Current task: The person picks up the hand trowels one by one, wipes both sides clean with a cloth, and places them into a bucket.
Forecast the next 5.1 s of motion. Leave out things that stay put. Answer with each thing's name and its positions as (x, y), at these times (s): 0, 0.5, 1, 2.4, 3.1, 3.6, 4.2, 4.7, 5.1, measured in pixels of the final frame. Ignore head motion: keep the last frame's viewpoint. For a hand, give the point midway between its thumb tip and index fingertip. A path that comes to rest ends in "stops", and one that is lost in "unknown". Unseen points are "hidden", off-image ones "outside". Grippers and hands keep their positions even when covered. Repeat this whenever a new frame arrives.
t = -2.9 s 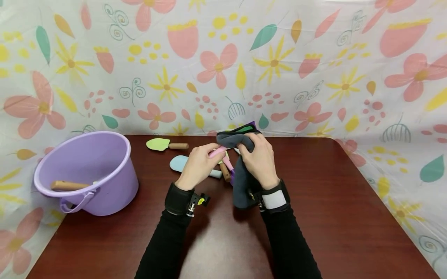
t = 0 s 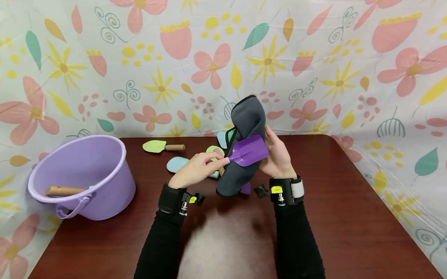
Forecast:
purple square-bladed trowel with pink handle: (235, 157) (232, 158) (229, 152) (234, 154) (231, 156) (230, 155) (226, 145) (223, 137) (224, 140)
dark grey cloth with green lining: (243, 146) (250, 144) (263, 144) (240, 153) (250, 148) (256, 145) (262, 144) (241, 155) (244, 154)
left hand: (232, 164) (228, 166) (228, 161) (229, 165) (229, 164) (228, 163) (223, 155) stops
right hand: (269, 127) (271, 129) (282, 128) (262, 130) (264, 131) (272, 130) (277, 125) (261, 129) (264, 129)

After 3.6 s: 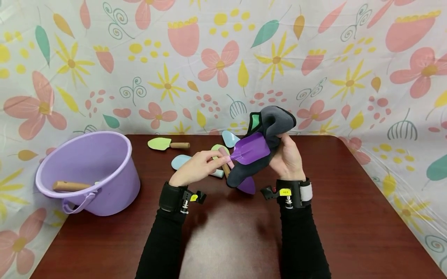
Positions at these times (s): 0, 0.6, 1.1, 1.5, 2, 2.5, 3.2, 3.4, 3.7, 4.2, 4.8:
purple square-bladed trowel with pink handle: (236, 155) (232, 145) (230, 136) (231, 139) (230, 142) (229, 143) (228, 144) (225, 143) (224, 143) (211, 140) (158, 131)
dark grey cloth with green lining: (263, 145) (269, 144) (248, 155) (251, 154) (258, 150) (263, 149) (271, 147) (275, 146) (280, 144) (288, 139) (290, 152)
left hand: (234, 163) (230, 154) (228, 148) (230, 151) (229, 152) (228, 153) (226, 154) (224, 153) (222, 153) (209, 149) (154, 142)
right hand: (280, 130) (285, 125) (269, 129) (272, 129) (278, 129) (284, 127) (293, 126) (299, 126) (305, 124) (307, 117) (298, 126)

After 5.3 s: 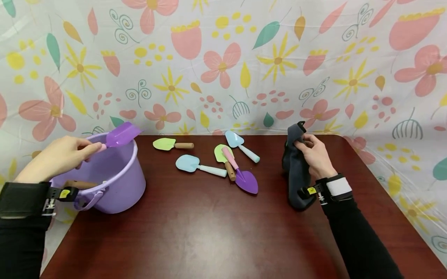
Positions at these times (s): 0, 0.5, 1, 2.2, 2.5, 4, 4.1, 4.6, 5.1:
purple square-bladed trowel with pink handle: (110, 143) (96, 150) (105, 175) (88, 186) stops
dark grey cloth with green lining: (297, 166) (299, 178) (299, 181) stops
left hand: (105, 154) (89, 163) (106, 174) (118, 166) (124, 160) (233, 153) (236, 154) (238, 157) (237, 158)
right hand: (302, 138) (302, 150) (299, 155) (298, 157) (303, 155) (294, 159) (293, 160) (293, 166) (293, 168)

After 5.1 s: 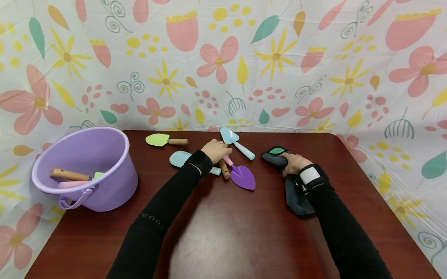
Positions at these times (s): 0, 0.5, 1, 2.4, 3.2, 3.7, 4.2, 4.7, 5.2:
dark grey cloth with green lining: (293, 181) (295, 181) (292, 161) (246, 148) (243, 146) (258, 138) (263, 135) (249, 137) (236, 146)
purple pointed trowel with pink handle: (235, 169) (238, 160) (230, 147) (224, 136) (229, 139) (231, 137) (227, 134) (227, 134) (231, 135)
left hand: (233, 155) (229, 154) (225, 151) (228, 142) (231, 148) (232, 146) (228, 143) (228, 144) (223, 151)
right hand: (288, 165) (291, 164) (299, 142) (256, 135) (254, 133) (271, 127) (279, 124) (264, 128) (246, 136)

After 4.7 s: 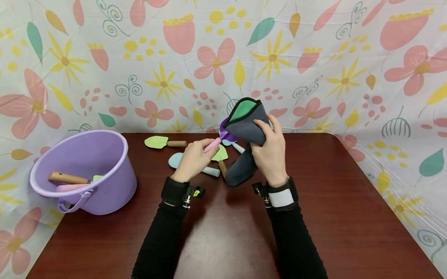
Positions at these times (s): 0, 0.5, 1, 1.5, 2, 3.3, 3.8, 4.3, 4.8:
dark grey cloth with green lining: (246, 138) (233, 146) (233, 147) (244, 143) (254, 141) (231, 152) (246, 145) (263, 141) (247, 143)
purple pointed trowel with pink handle: (224, 135) (229, 135) (228, 137) (229, 141) (229, 140) (232, 141) (229, 142) (225, 135) (216, 131)
left hand: (226, 145) (221, 152) (223, 152) (229, 148) (229, 148) (221, 157) (229, 149) (224, 145) (218, 141)
right hand: (261, 128) (243, 137) (244, 138) (258, 134) (268, 131) (244, 143) (261, 133) (278, 128) (262, 131)

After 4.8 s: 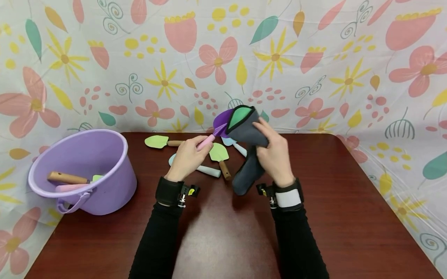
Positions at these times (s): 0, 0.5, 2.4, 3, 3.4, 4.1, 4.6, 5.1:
dark grey cloth with green lining: (249, 143) (226, 156) (244, 154) (247, 150) (265, 140) (266, 143) (247, 158) (257, 149)
purple pointed trowel with pink handle: (218, 131) (219, 130) (239, 141) (240, 144) (237, 143) (234, 138) (236, 137) (240, 145)
left hand: (219, 142) (215, 147) (236, 151) (237, 155) (234, 154) (231, 152) (231, 152) (237, 155)
right hand: (264, 132) (235, 145) (266, 129) (276, 120) (293, 118) (291, 119) (272, 123) (287, 121)

